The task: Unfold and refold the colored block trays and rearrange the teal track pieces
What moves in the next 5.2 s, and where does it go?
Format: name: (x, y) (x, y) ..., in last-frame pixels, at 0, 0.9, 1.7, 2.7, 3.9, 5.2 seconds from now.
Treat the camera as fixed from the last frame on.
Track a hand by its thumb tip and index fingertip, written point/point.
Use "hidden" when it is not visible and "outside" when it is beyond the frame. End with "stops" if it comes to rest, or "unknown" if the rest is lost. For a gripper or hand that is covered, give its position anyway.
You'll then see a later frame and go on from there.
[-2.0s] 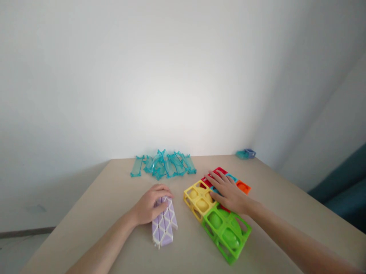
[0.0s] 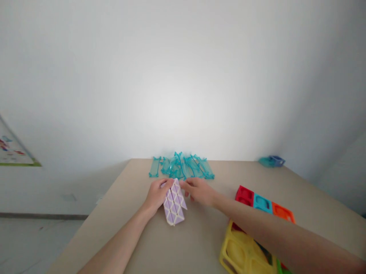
purple and white snake puzzle: (174, 202) (174, 201) (178, 199) (169, 190) (175, 170) (176, 180)
left hand: (173, 180)/(175, 184) (174, 183)/(173, 180) (176, 183)/(172, 176) (168, 175)/(163, 171) (169, 178)/(172, 180) (171, 178)/(170, 175)
right hand: (181, 184)/(188, 193) (176, 187)/(177, 185) (180, 171)/(184, 184) (170, 191)/(170, 188) (178, 180)/(172, 177) (180, 172)/(180, 176)

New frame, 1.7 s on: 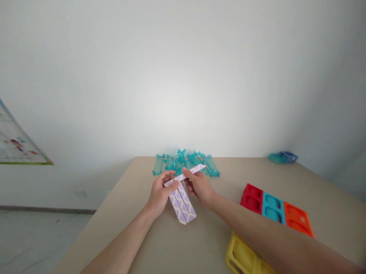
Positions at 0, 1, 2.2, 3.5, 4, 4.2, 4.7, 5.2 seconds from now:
purple and white snake puzzle: (182, 196) (172, 188) (177, 167) (179, 178) (185, 180) (185, 182) (193, 169) (192, 164)
left hand: (179, 181)/(175, 174) (171, 173)/(165, 169) (172, 175)/(175, 177) (174, 176)/(172, 173) (185, 192)/(184, 185) (186, 195)/(185, 195) (172, 176)/(181, 180) (180, 181)/(181, 176)
right hand: (183, 168)/(187, 182) (173, 189)/(173, 185) (181, 178)/(175, 175) (182, 170)/(183, 174) (183, 170)/(187, 174) (186, 168)/(189, 174) (195, 162)/(196, 165) (180, 174)/(183, 171)

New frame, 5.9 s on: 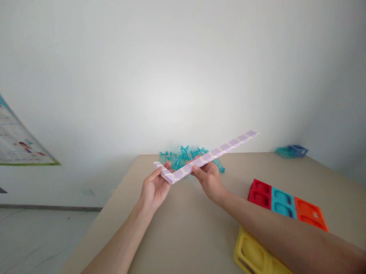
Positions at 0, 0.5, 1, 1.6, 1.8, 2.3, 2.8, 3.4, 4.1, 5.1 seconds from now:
purple and white snake puzzle: (197, 162) (199, 162) (203, 159) (210, 142) (211, 144) (222, 151) stops
red, blue and orange block tray: (284, 207) (284, 207) (284, 207) (284, 207) (284, 207) (284, 207) (278, 213) (228, 224) (220, 230) (215, 230)
yellow and green block tray: (260, 255) (260, 255) (260, 255) (260, 255) (260, 255) (260, 255) outside outside (296, 256) outside
green two-cell block: hidden hidden hidden hidden hidden outside outside (315, 266) (269, 208) (266, 206)
left hand: (162, 168)/(163, 165) (159, 167)/(157, 170) (156, 165)/(157, 169) (162, 168)/(165, 172) (163, 168)/(165, 172) (163, 169)/(165, 173) (184, 184)/(183, 189) (196, 204)/(200, 189) (200, 233)/(210, 211) (192, 222)/(200, 209)
right hand: (192, 166)/(195, 162) (194, 162)/(199, 159) (194, 161)/(198, 158) (211, 133)/(210, 135) (214, 131)/(213, 133) (233, 161)/(235, 158) (262, 219)/(256, 198) (234, 226)/(219, 205) outside/(219, 232) (285, 224)/(264, 206)

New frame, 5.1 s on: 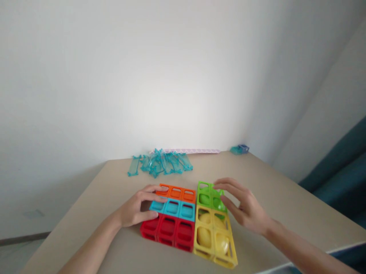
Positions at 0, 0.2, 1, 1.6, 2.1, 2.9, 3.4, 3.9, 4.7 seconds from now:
red, blue and orange block tray: (172, 213) (158, 211) (155, 201) (161, 200) (163, 198) (163, 197) (161, 201) (159, 202) (161, 208)
yellow and green block tray: (213, 217) (200, 219) (194, 214) (194, 231) (194, 229) (194, 230) (187, 235) (185, 238) (202, 187)
green two-cell block: (210, 189) (206, 192) (196, 188) (188, 189) (178, 184) (182, 191) (184, 191) (184, 191) (190, 205)
left hand: (157, 215)/(166, 203) (144, 210)/(153, 199) (190, 229)/(189, 202) (186, 256)/(190, 221) (189, 257)/(190, 222) (185, 255)/(187, 218) (177, 256)/(189, 209) (171, 251)/(191, 213) (160, 248)/(187, 225)
right hand: (223, 200)/(211, 190) (228, 220)/(215, 208) (198, 187)/(188, 187) (190, 182)/(186, 184) (177, 180)/(172, 182) (182, 187)/(175, 185) (195, 273)/(178, 254) (193, 258)/(176, 236) (201, 199)/(194, 181)

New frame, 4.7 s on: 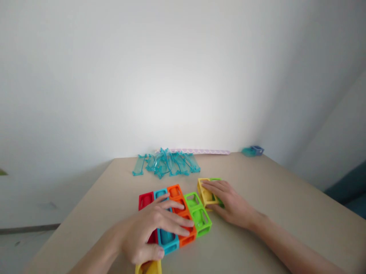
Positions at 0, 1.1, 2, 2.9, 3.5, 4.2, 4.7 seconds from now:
red, blue and orange block tray: (166, 218) (162, 218) (164, 214) (162, 215) (155, 222) (154, 228) (153, 226)
yellow and green block tray: (212, 192) (212, 197) (200, 199) (197, 198) (188, 197) (179, 191) (180, 191)
green two-cell block: (198, 213) (214, 242) (239, 238) (230, 232) (248, 217) stops
yellow two-cell block: (149, 268) (140, 259) (140, 259) (139, 256) (133, 262) hidden hidden
left hand: (163, 260)/(194, 235) (171, 256)/(183, 205) (186, 201)/(193, 201) (182, 216)/(195, 204) (166, 192)/(179, 192) (165, 197)/(177, 184) (166, 195)/(179, 183)
right hand: (210, 204)/(202, 184) outside/(202, 233) (247, 258)/(234, 242) (233, 245)/(221, 239) (228, 225)/(217, 212) (138, 247)/(131, 230) (141, 245)/(136, 230)

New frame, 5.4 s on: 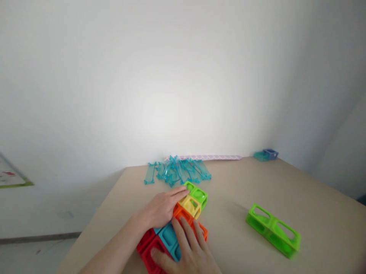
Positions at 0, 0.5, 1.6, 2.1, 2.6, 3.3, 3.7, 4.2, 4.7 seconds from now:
red, blue and orange block tray: (169, 237) (171, 239) (173, 242) (176, 242) (181, 249) (209, 245) (211, 245) (215, 233) (232, 229)
yellow and green block tray: (193, 200) (191, 197) (190, 198) (191, 199) (189, 200) (189, 196) (189, 197) (189, 195) (184, 201)
yellow two-cell block: hidden hidden hidden hidden hidden outside (265, 263) (272, 244) (265, 218)
left hand: (179, 205)/(191, 191) (177, 203)/(188, 190) (173, 202)/(186, 191) (172, 206)/(188, 193) (168, 205)/(183, 192) (161, 206)/(180, 192) (160, 207)/(180, 192) (160, 207)/(180, 192) (154, 207)/(175, 195)
right hand: (165, 255)/(154, 242) (175, 257)/(169, 225) (185, 253)/(175, 233) (188, 264)/(181, 213) outside/(184, 222) (232, 259)/(203, 216) unknown

